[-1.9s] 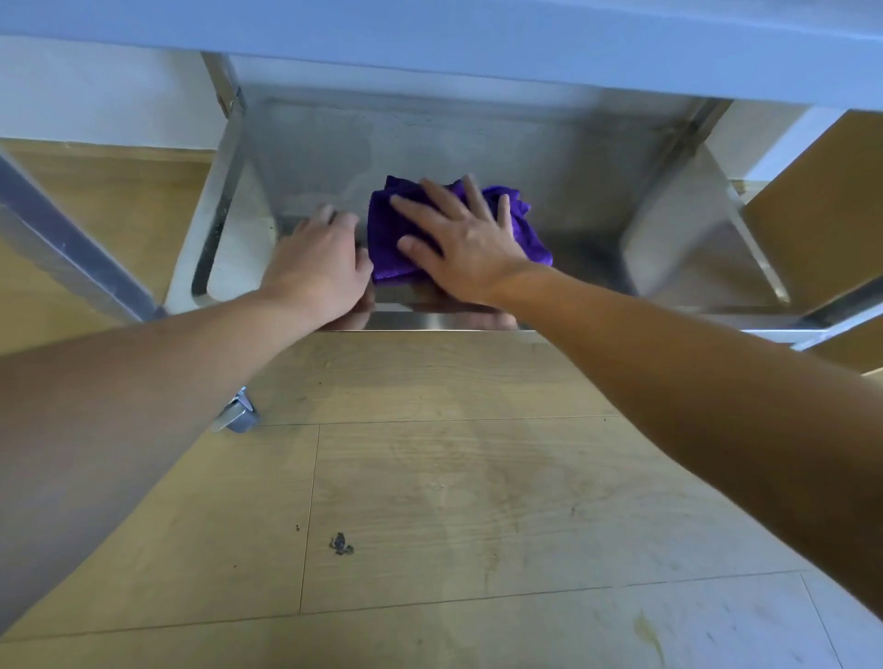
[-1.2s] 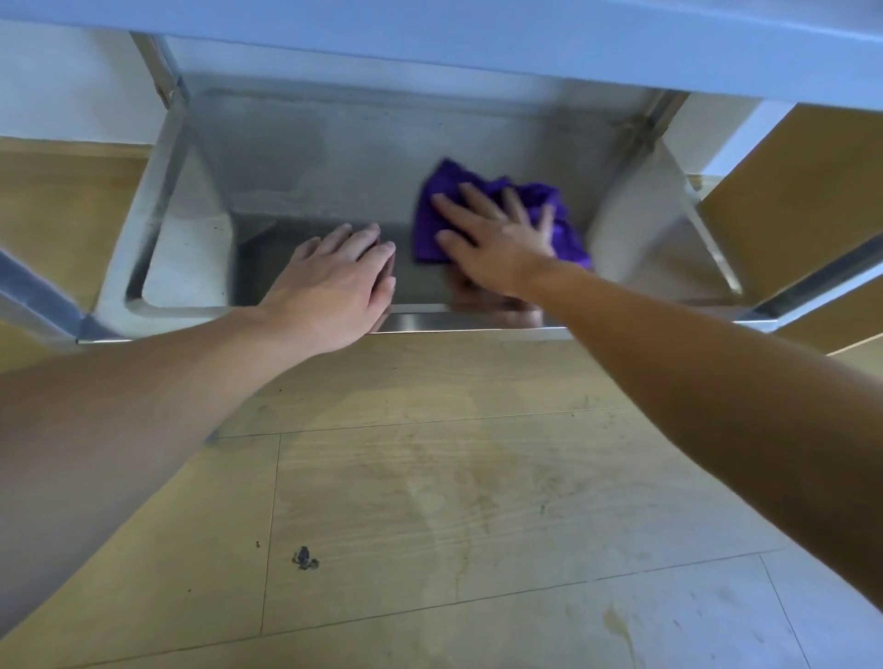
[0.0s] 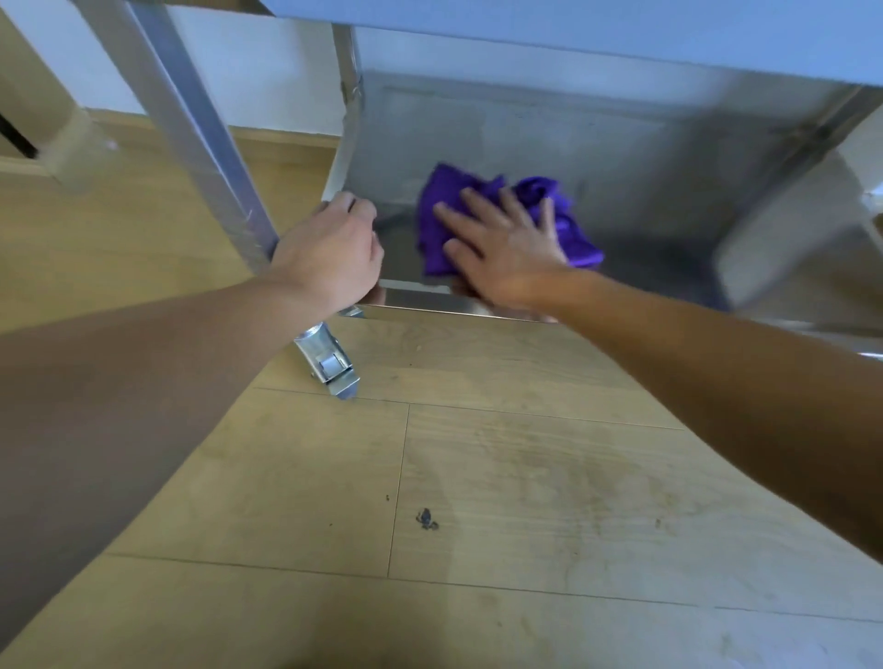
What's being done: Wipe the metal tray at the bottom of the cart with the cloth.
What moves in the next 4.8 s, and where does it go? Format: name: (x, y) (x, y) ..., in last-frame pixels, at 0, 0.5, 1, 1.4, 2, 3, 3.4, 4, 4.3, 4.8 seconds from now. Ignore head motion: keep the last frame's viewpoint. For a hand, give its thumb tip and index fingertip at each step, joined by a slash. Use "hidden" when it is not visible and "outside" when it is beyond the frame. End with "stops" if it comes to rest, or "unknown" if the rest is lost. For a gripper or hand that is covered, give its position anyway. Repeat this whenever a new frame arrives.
purple cloth: (497, 226) (526, 221) (705, 279) (876, 288) (733, 213) (828, 200) (772, 168) (832, 180) (738, 159) (798, 183)
left hand: (371, 231)/(366, 223) (439, 233)/(432, 211) (603, 266)/(598, 243) (635, 261)/(635, 235) (626, 249)/(619, 240) (642, 262)/(650, 250) (653, 265)/(655, 252) (655, 267)/(659, 254) (666, 270)/(666, 256) (667, 279)/(671, 260)
right hand: (448, 238)/(441, 201) (485, 233)/(478, 197) (665, 289)/(656, 248) (827, 283)/(829, 250) (690, 216)/(689, 185) (783, 189)/(792, 167) (730, 158)/(740, 139) (786, 169)/(798, 155) (700, 153)/(705, 129) (759, 179)/(769, 159)

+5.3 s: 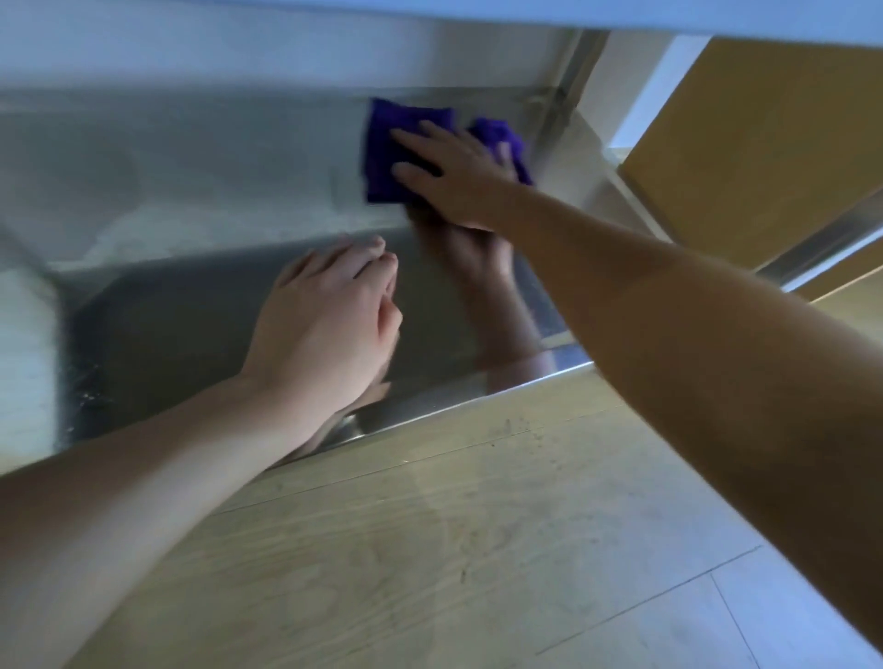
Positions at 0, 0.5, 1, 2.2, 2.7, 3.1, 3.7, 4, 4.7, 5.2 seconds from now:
purple cloth: (439, 154) (447, 206) (285, 245) (319, 130) (267, 121) (18, 148) (231, 261) (204, 344) outside outside
left hand: (378, 295)/(382, 264) (339, 291)/(350, 273) (94, 380)/(125, 337) (85, 358)/(124, 343) (94, 358)/(134, 338) (88, 360)/(130, 332) (52, 312)/(94, 316) (14, 301)/(59, 295) outside (67, 428)/(77, 343)
right hand: (402, 173)/(398, 138) (408, 220)/(395, 179) (215, 275)/(201, 218) (256, 130)/(279, 102) (210, 132)/(228, 95) outside (213, 297)/(173, 251) (206, 400)/(147, 349) outside (164, 332)/(138, 301)

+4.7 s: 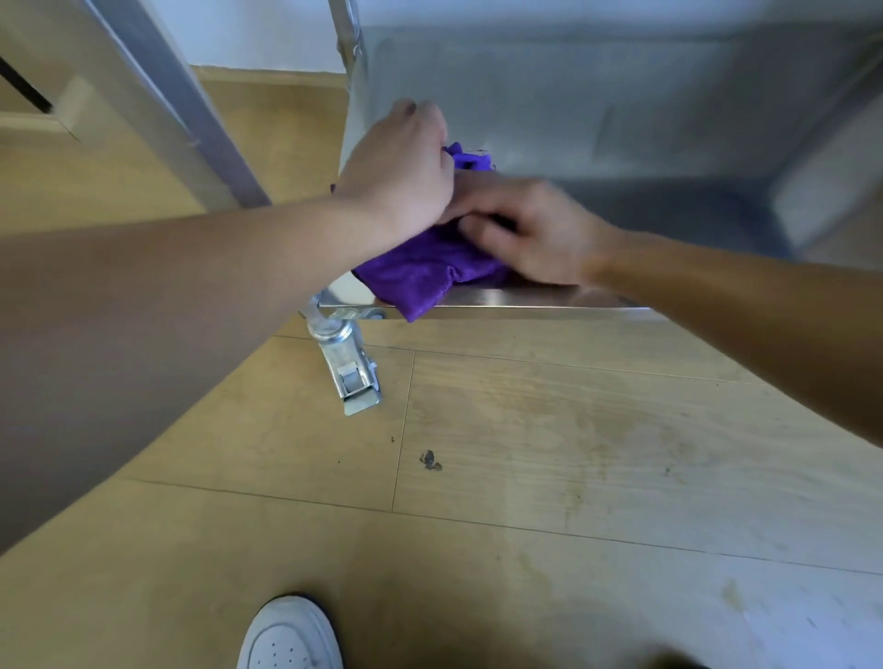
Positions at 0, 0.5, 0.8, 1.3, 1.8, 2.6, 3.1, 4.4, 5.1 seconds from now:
purple cloth: (425, 241) (427, 222) (396, 223) (386, 182) (384, 133) (409, 111) (514, 174) (485, 270) (761, 277)
left hand: (431, 138)/(435, 132) (499, 249)/(503, 201) (454, 247)/(453, 198) (437, 177)/(431, 140) (428, 125)/(417, 96) (459, 113)/(457, 80) (581, 201)/(602, 170) (499, 173)/(520, 181) (667, 210)/(682, 213)
right hand: (466, 224)/(435, 220) (549, 205)/(527, 183) (544, 205)/(525, 185) (533, 207)/(519, 177) (520, 201)/(510, 160) (541, 208)/(532, 165) (594, 190)/(593, 138) (474, 307)/(458, 252) (741, 321)/(745, 257)

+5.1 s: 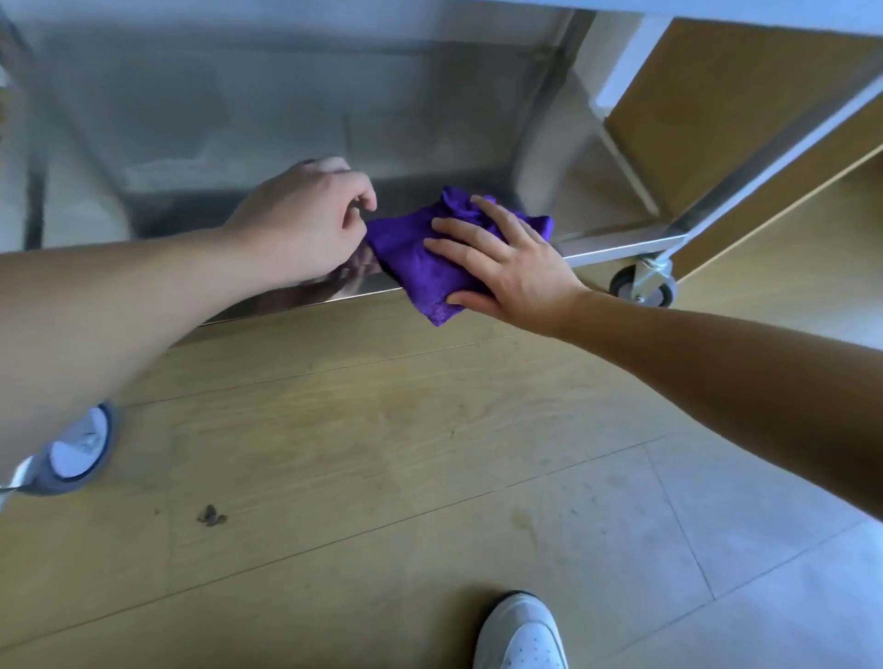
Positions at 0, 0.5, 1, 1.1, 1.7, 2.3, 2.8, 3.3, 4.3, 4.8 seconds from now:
purple cloth: (453, 251) (608, 227) (485, 172) (417, 170) (480, 155) (371, 139) (257, 208) (298, 205) (307, 206) (318, 199)
left hand: (351, 206)/(369, 206) (423, 225)/(437, 230) (319, 217)/(339, 215) (276, 211)/(293, 207) (224, 214)/(249, 210) (84, 210)/(131, 206) (70, 208)/(113, 225) (230, 182)/(205, 168) (196, 190)/(204, 143) (202, 184)/(218, 156)
right hand: (449, 292)/(439, 237) (590, 248)/(594, 201) (439, 173)/(454, 139) (366, 180)/(381, 141) (431, 153)/(455, 128) (323, 144)/(343, 111) (223, 230)/(223, 175) (324, 169)/(364, 162) (348, 159)/(360, 162) (392, 145)/(406, 152)

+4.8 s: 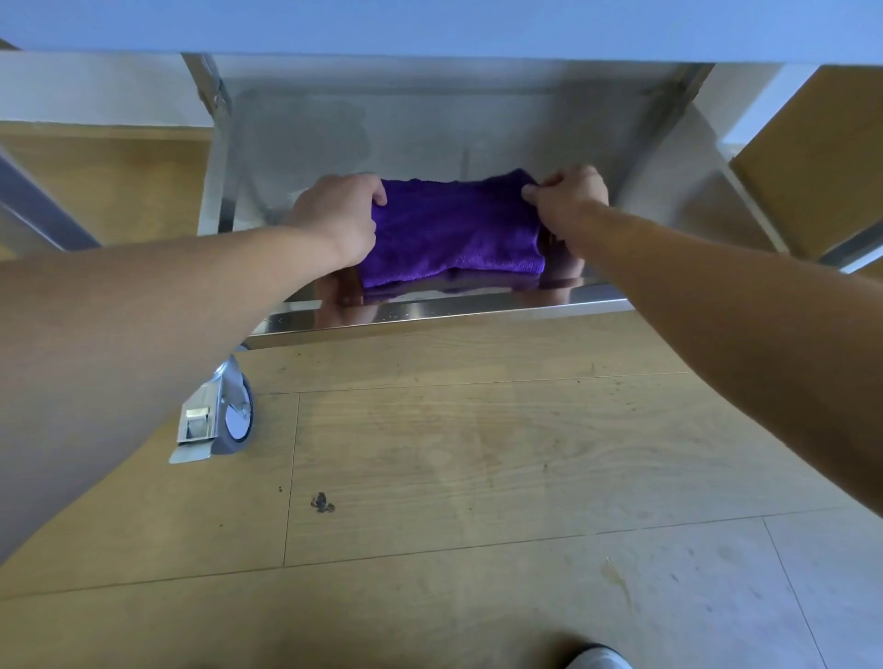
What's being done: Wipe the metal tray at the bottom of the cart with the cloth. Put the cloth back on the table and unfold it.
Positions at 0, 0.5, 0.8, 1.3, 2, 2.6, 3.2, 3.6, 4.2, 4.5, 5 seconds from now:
purple cloth: (451, 230) (450, 232) (448, 230) (439, 198) (428, 236) (484, 330) hidden hidden hidden hidden hidden
left hand: (364, 215)/(378, 191) (373, 235)/(390, 197) (373, 229)/(375, 189) (367, 175)/(365, 172) (352, 220)/(347, 222) (417, 313)/(400, 324) unknown
right hand: (523, 185)/(535, 191) (488, 216)/(479, 186) (489, 226)/(487, 195) (493, 182)/(493, 177) (391, 251)/(418, 211) (483, 317)/(489, 284) unknown

